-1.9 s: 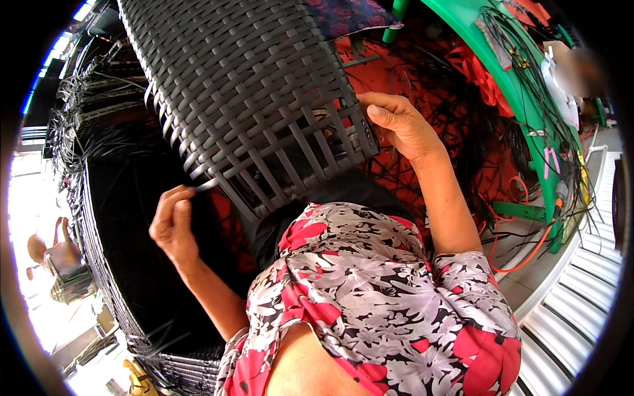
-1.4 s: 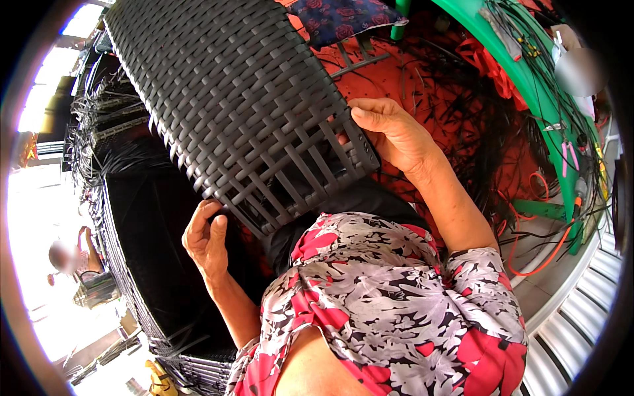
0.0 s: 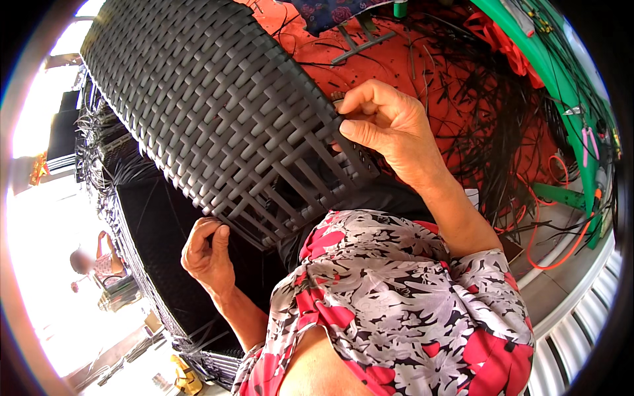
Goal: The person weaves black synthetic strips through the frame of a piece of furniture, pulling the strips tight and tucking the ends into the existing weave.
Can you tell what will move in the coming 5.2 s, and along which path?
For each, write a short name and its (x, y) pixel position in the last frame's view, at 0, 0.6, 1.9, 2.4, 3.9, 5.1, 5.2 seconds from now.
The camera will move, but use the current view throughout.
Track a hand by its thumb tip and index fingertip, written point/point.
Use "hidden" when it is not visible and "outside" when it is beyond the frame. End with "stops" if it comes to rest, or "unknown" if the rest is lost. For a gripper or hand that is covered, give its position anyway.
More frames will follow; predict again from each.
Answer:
black woven rattan furniture frame: (226, 114) (224, 119) (240, 141) (225, 141) (207, 126) stops
black synthetic weaving strip: (277, 171) (277, 169) (252, 180) hidden hidden hidden hidden
black synthetic weaving strip: hidden hidden hidden hidden (446, 116) (382, 80) (374, 74)
left hand: (227, 223)/(221, 226) (229, 225)/(221, 228) (242, 211)/(191, 208) (266, 179)/(185, 155) (418, 130)/(420, 71) outside outside
right hand: (340, 125)/(342, 114) (336, 120)/(345, 106) (345, 85)/(323, 96) (336, 91)/(311, 96) (459, 123)/(474, 111) (415, 122)/(427, 127) (423, 120)/(434, 125)

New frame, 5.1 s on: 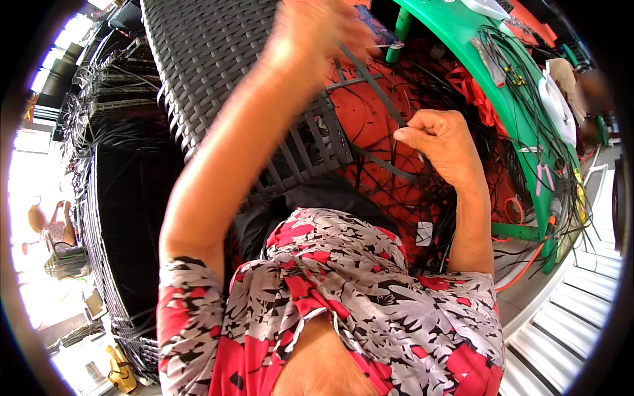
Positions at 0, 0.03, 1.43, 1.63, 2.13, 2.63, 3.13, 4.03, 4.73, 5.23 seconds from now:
black woven rattan furniture frame: (238, 84) (238, 84) (238, 84) (238, 84) (238, 84) (238, 84) (237, 87) (239, 88) (244, 100) (243, 94)
black synthetic weaving strip: (381, 96) (377, 90) (379, 167) (368, 184) (347, 158) (342, 179) (358, 131) (354, 138) (329, 141) (314, 140)
left hand: outside/(356, 14) outside (369, 151)/(366, 131) (328, 174)/(343, 173) (277, 154)/(291, 140) (335, 180)/(331, 157) (319, 164)/(316, 141) (319, 148)/(317, 139) (292, 170)/(291, 153) (301, 162)/(301, 150)
right hand: (399, 135)/(407, 142) (405, 135)/(413, 142) (389, 151)/(394, 170) (387, 170)/(392, 181) (391, 162)/(389, 153) (351, 184)/(365, 177) (388, 139)/(384, 132) (374, 138)/(368, 133) (347, 153)/(351, 143) (331, 149)/(330, 147)

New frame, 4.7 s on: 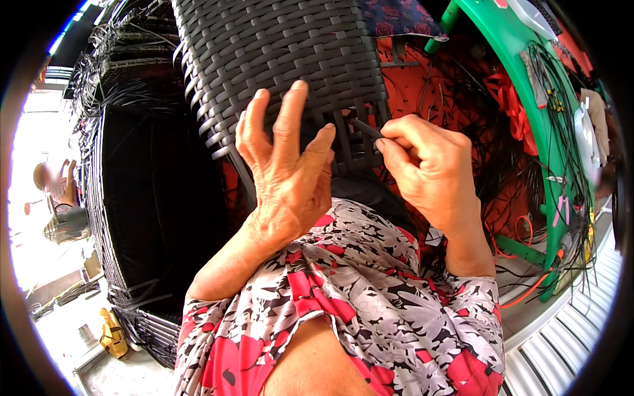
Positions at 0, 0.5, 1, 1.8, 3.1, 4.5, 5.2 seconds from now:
black woven rattan furniture frame: (282, 69) (283, 62) (281, 60) (296, 68) (277, 64) (288, 63) (288, 63)
black synthetic weaving strip: (367, 129) (349, 124) (332, 118) (324, 121) (263, 142) (262, 148) (257, 134)
left hand: (321, 152)/(323, 133) (331, 144)/(334, 132) (323, 143)/(328, 136) (297, 154)/(299, 134) (248, 159)/(237, 156) (249, 136)/(250, 151) (253, 137)/(258, 124)
right hand: (383, 145)/(389, 135) (365, 136)/(364, 134) (346, 141)/(336, 119) (341, 157)/(335, 146) (289, 148)/(278, 131) (282, 142)/(276, 148) (254, 133)/(262, 134)

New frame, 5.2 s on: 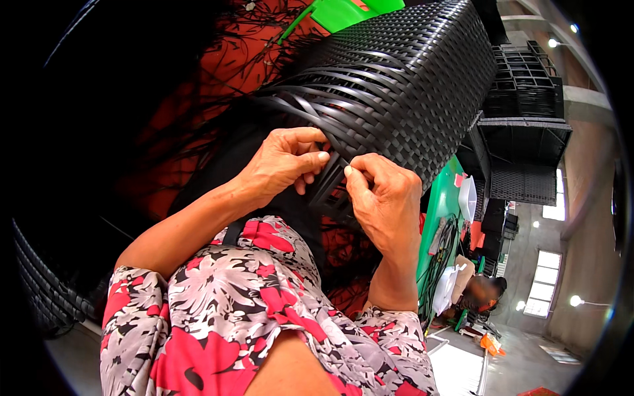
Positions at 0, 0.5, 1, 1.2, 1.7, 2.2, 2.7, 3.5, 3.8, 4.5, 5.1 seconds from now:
black woven rattan furniture frame: (401, 94) (401, 94) (401, 94) (401, 94) (401, 94) (401, 94) (414, 160) (386, 143) (390, 144) (379, 141) (369, 144)
black synthetic weaving strip: (338, 162) (341, 162) (270, 134) (309, 157) (334, 186) (329, 183) (345, 188) (351, 186) (351, 186) hidden hidden
left hand: (327, 157)/(331, 149) (328, 165)/(332, 157) (125, 80)/(123, 80) (211, 72)/(216, 69) (245, 109)/(238, 108) (206, 74)/(206, 77) (290, 161)/(294, 147) (249, 57)/(247, 40) (340, 193)/(394, 144) (351, 169)/(391, 125) (304, 154)/(300, 153)
right hand: (353, 169)/(358, 176) (357, 163)/(359, 165) (418, 198)/(424, 190) (428, 218)/(431, 212) (399, 233)/(397, 231) (380, 228)/(384, 218) (400, 211)/(400, 207) (423, 213)/(420, 199) (396, 215)/(407, 197) (402, 200)/(406, 188) (386, 205)/(382, 193)

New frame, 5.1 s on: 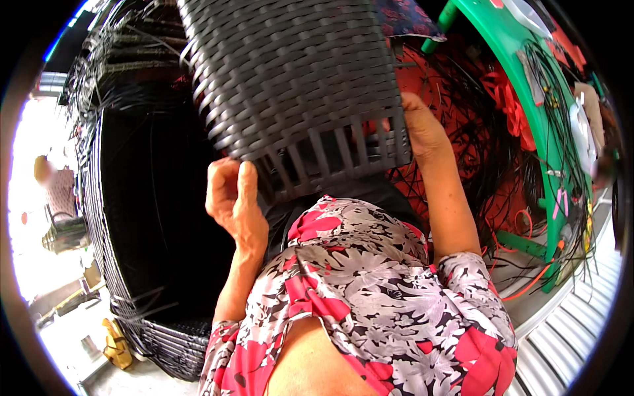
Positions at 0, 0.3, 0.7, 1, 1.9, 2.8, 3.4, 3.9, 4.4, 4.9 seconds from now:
black woven rattan furniture frame: (297, 84) (289, 72) (293, 68) (294, 50) (293, 88) (271, 81) (336, 30) (320, 8) outside (353, 8)
left hand: (245, 162)/(244, 164) (220, 171)/(215, 167) (249, 166)/(244, 161) (330, 147)/(321, 131) (242, 149)/(236, 146) (224, 166)/(232, 154) (226, 150)/(210, 141) (190, 112)/(192, 115) (179, 109)/(180, 111) (169, 84)/(163, 91)
right hand: (390, 108)/(374, 101) (383, 133)/(363, 133) (388, 138)/(370, 141) (392, 127)/(381, 126) (395, 108)/(382, 87) (393, 110)/(381, 103) (447, 129)/(421, 120) (444, 112)/(427, 126) (427, 51)/(426, 78) (494, 66)/(484, 76)

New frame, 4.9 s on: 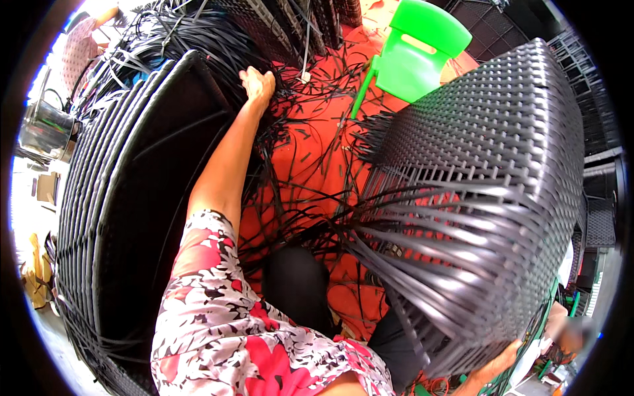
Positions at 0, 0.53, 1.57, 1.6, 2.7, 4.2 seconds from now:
black woven rattan furniture frame: (485, 198) (479, 174) (484, 171) (477, 174) (480, 153) (502, 126)
left hand: (265, 74)/(251, 73) (238, 65)/(236, 65) (301, 204)/(309, 214) (301, 208)/(311, 217) (230, 363)/(234, 353) outside
right hand: (519, 339)/(509, 328) (516, 338)/(516, 333) (556, 259)/(539, 254) (555, 268)/(541, 262) (459, 208)/(503, 179) (450, 208)/(502, 183)

